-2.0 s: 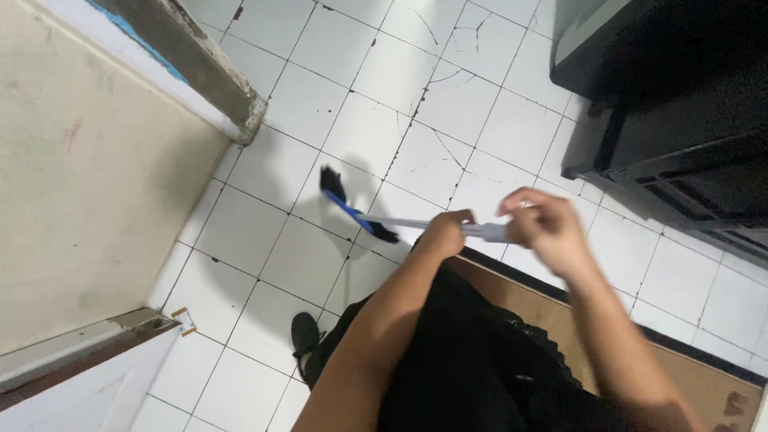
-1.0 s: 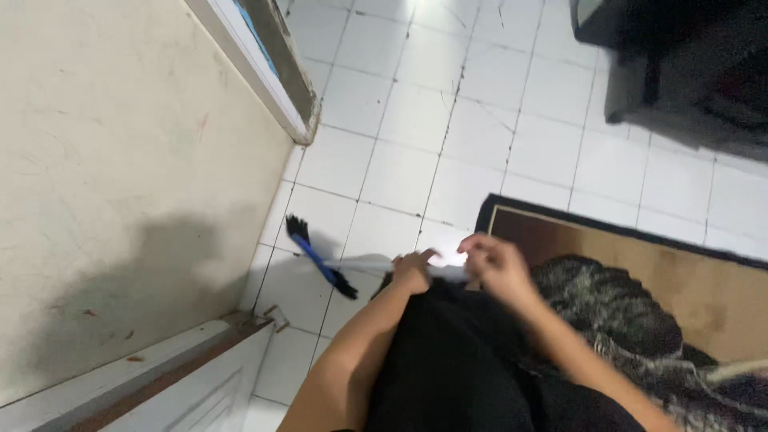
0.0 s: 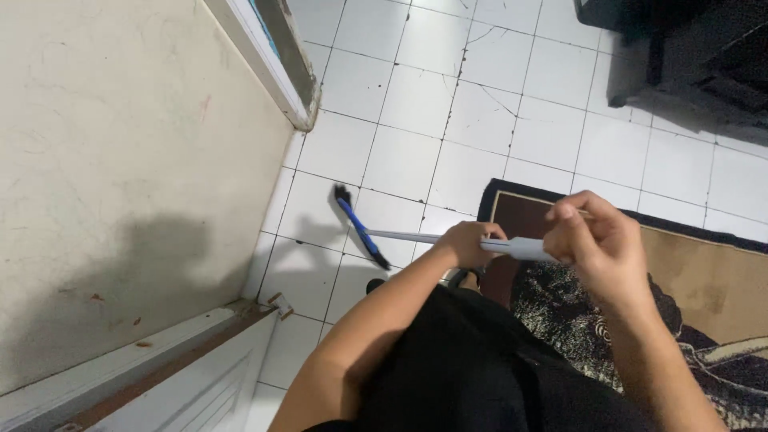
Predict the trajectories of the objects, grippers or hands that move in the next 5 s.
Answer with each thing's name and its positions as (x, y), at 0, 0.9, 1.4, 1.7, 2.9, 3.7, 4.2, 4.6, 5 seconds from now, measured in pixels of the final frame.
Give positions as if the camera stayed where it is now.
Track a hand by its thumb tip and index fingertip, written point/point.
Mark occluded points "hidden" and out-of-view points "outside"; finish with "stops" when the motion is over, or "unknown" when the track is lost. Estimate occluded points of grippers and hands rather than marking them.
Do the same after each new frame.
blue broom with black bristles and pale handle: (422, 238) (389, 250) (445, 245) (384, 262) (510, 194) (543, 164) (551, 194) (509, 226) (558, 195)
left hand: (499, 254)/(502, 249) (436, 272)/(441, 254) (500, 271)/(513, 258) (426, 290)/(441, 276) (562, 220)/(571, 217) (582, 182)/(587, 185) (613, 211)/(606, 208) (552, 231)/(557, 224) (610, 206)/(614, 198)
right hand: (562, 213)/(552, 220) (488, 258)/(480, 263) (592, 253)/(583, 257) (500, 282)/(488, 283) (682, 178)/(662, 191) (678, 137)/(660, 157) (733, 145)/(708, 159) (641, 177)/(625, 187) (742, 133)/(719, 147)

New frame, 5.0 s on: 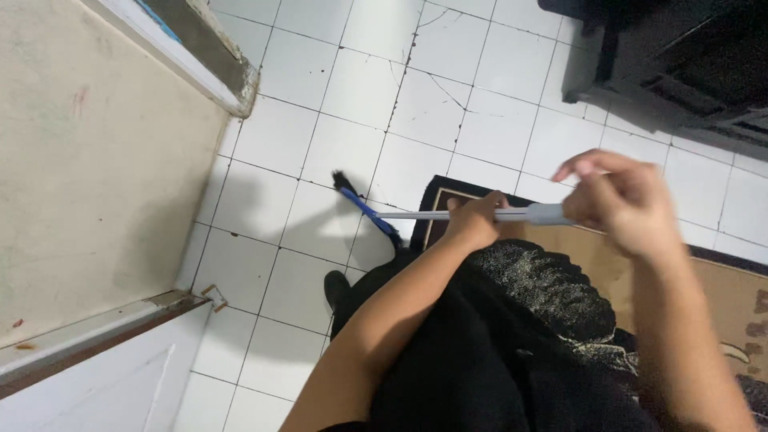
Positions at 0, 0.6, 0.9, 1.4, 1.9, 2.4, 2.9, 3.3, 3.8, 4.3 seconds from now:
blue broom with black bristles and pale handle: (432, 215) (436, 222) (386, 260) (347, 283) (266, 328) (270, 385) (309, 355) (336, 329) (314, 366) (300, 378)
left hand: (498, 225)/(505, 215) (512, 235)/(510, 231) (450, 264)/(453, 255) (418, 283)/(421, 282) (349, 320)/(350, 309) (362, 368)/(365, 359) (384, 355)/(385, 355) (406, 349)/(415, 348) (385, 373)/(399, 367) (365, 379)/(372, 376)
right hand: (581, 170)/(562, 182) (588, 186)/(569, 201) (489, 236)/(478, 244) (439, 283)/(430, 289) (324, 352)/(326, 350) (324, 426)/(326, 420) (349, 413)/(347, 406) (379, 429)/(375, 417) outside outside

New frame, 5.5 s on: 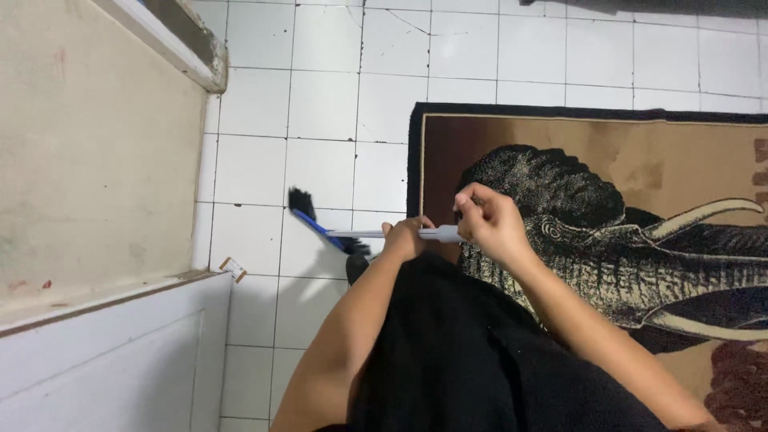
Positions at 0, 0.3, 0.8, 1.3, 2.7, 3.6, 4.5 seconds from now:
blue broom with black bristles and pale handle: (373, 234) (409, 195) (408, 199) (396, 230) (351, 290) (275, 340) (325, 357)
left hand: (419, 242)/(433, 232) (468, 200)/(475, 192) (456, 209)/(471, 199) (444, 227)/(452, 216) (425, 295)/(438, 291) (350, 317)/(354, 318) (395, 338)/(402, 346)
right hand: (458, 199)/(457, 213) (507, 161)/(504, 175) (513, 161)/(506, 175) (484, 185)/(482, 197) (436, 318)/(436, 320) (316, 367)/(321, 362) (376, 402)/(378, 398)

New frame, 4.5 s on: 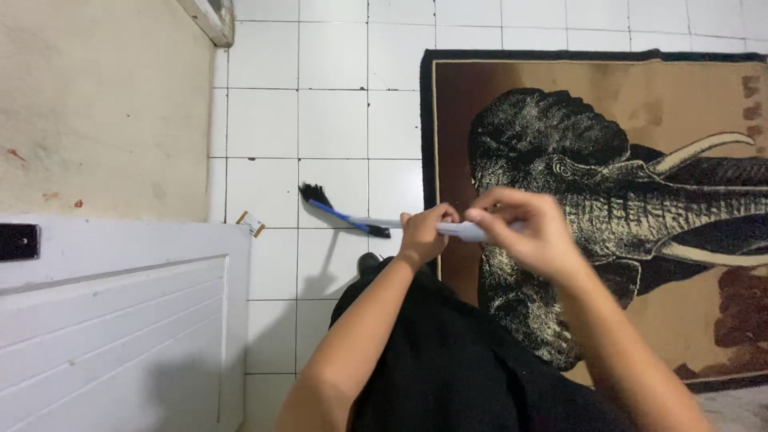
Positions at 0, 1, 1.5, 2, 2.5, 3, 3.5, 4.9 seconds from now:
blue broom with black bristles and pale handle: (391, 223) (420, 218) (447, 206) (414, 269) (351, 325) (348, 343) (357, 357) (382, 414)
left hand: (450, 218)/(456, 226) (471, 217)/(480, 218) (497, 213)/(509, 213) (480, 264)/(486, 263) (408, 314)/(418, 310) (410, 342)/(423, 336) (423, 359)/(437, 355) (438, 413)/(445, 408)
right hand: (469, 217)/(468, 220) (512, 208)/(509, 212) (545, 211)/(547, 215) (537, 257)/(538, 261) (420, 332)/(424, 333) (415, 397)/(420, 395) outside outside

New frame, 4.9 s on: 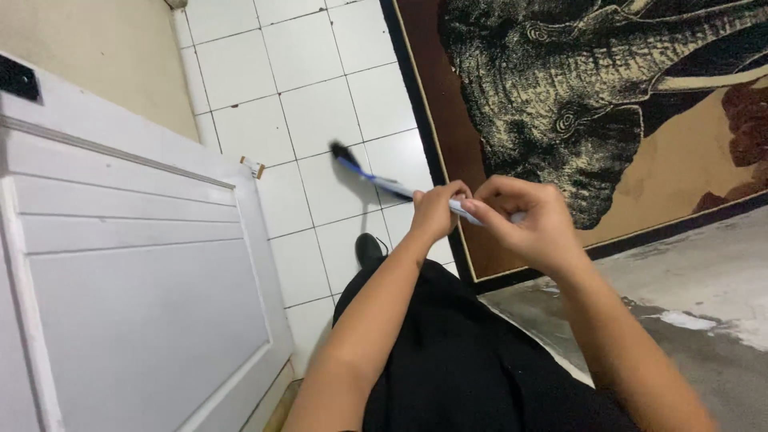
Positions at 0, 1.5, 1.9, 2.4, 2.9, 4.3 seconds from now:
blue broom with black bristles and pale handle: (403, 191) (325, 324) (333, 376) (349, 377) (437, 399) (374, 368)
left hand: (461, 207)/(467, 200) (388, 307)/(388, 297) (408, 354)/(411, 337) (408, 355)/(412, 347) (487, 379)/(498, 369) (430, 358)/(437, 359)
right hand: (466, 207)/(471, 210) (351, 399)/(357, 387) outside outside outside/(549, 431) (455, 423)/(454, 417)

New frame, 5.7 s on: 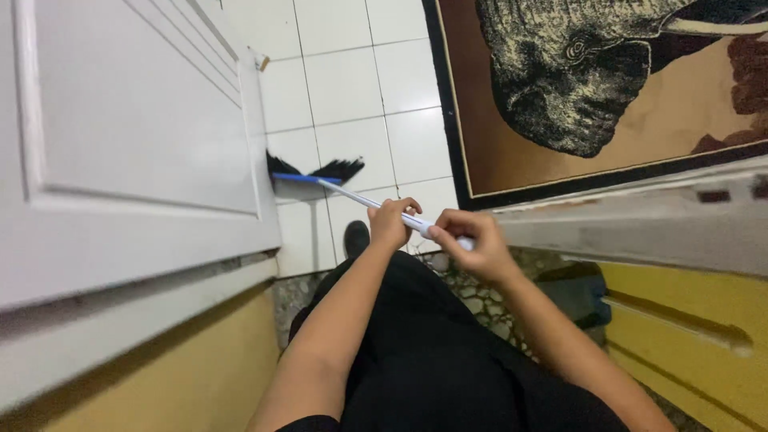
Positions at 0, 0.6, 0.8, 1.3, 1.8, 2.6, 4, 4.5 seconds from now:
blue broom with black bristles and pale handle: (360, 199) (425, 247) (446, 259) (419, 262) (403, 276) (365, 285) (396, 302) (492, 323)
left hand: (413, 210)/(418, 215) (465, 269)/(475, 255) (490, 272)/(489, 268) (456, 286)/(467, 273) (466, 296)/(479, 283) (428, 310)/(448, 285) (443, 332)/(459, 312) (524, 354)/(532, 311)
right hand: (431, 233)/(434, 241) (505, 310)/(500, 310) (533, 324)/(532, 330) (503, 322)/(500, 327) (544, 326)/(537, 341) (532, 338)/(523, 348) (547, 370)/(536, 372) (641, 410)/(626, 410)

